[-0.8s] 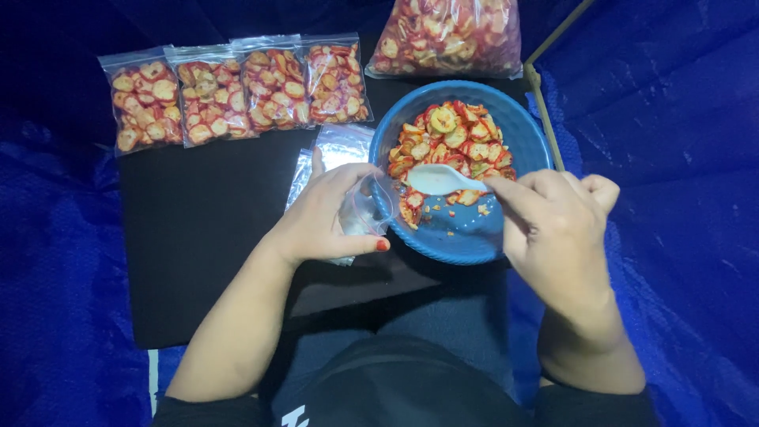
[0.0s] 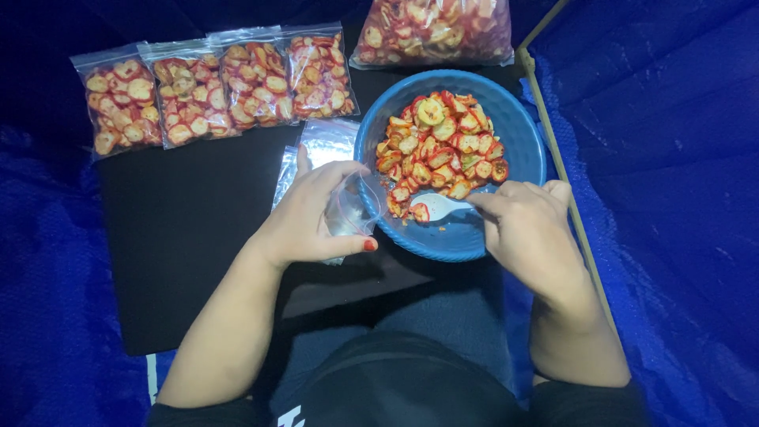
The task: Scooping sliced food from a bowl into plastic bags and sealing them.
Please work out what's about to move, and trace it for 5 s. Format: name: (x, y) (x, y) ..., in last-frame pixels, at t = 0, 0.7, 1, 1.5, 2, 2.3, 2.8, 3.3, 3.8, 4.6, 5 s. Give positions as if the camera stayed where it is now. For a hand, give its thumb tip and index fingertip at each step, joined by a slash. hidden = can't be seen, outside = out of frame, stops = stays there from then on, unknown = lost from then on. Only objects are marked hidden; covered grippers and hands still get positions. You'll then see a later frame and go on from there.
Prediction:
white plastic spoon: (446, 206) (436, 173) (409, 175) (430, 206) (451, 175) (459, 186) (456, 211) (450, 196) (436, 216) (392, 186) (440, 179)
right hand: (486, 206)/(469, 208) (499, 183)/(476, 181) (474, 186)/(449, 184) (470, 226)/(454, 209) (489, 199)/(470, 185) (499, 194)/(478, 190) (504, 217)/(482, 215) (491, 204)/(474, 199) (480, 209)/(462, 213) (467, 198)/(434, 190) (497, 201)/(468, 183)

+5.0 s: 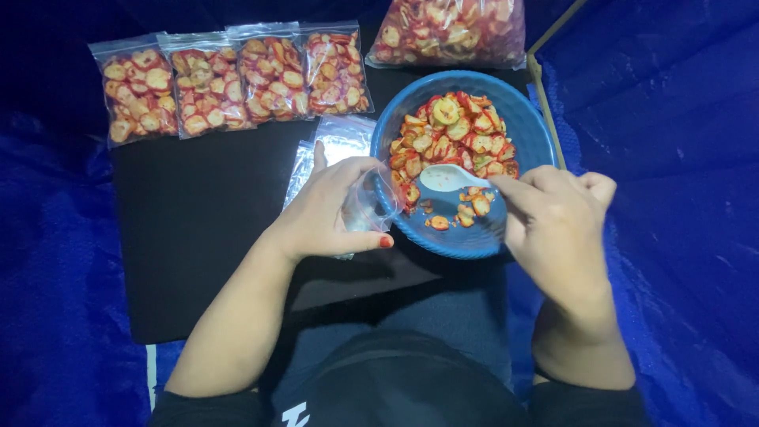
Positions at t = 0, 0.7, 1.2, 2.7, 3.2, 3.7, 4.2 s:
white plastic spoon: (457, 178) (448, 197) (434, 184) (430, 192) (454, 186) (447, 167) (478, 210)
small clear zip bag: (371, 204) (370, 202) (372, 203) (371, 199) (373, 201) (365, 198) (264, 208)
left hand: (391, 239)/(385, 171) (391, 241)/(385, 172) (392, 243)/(387, 173) (394, 241)/(386, 168) (394, 242)/(388, 172) (390, 243)/(384, 167) (190, 214)/(277, 147)
right hand: (512, 201)/(484, 182) (491, 217)/(470, 208) (469, 203)/(452, 194) (464, 201)/(452, 196) (501, 198)/(481, 191) (511, 190)/(489, 186) (515, 212)/(505, 204)

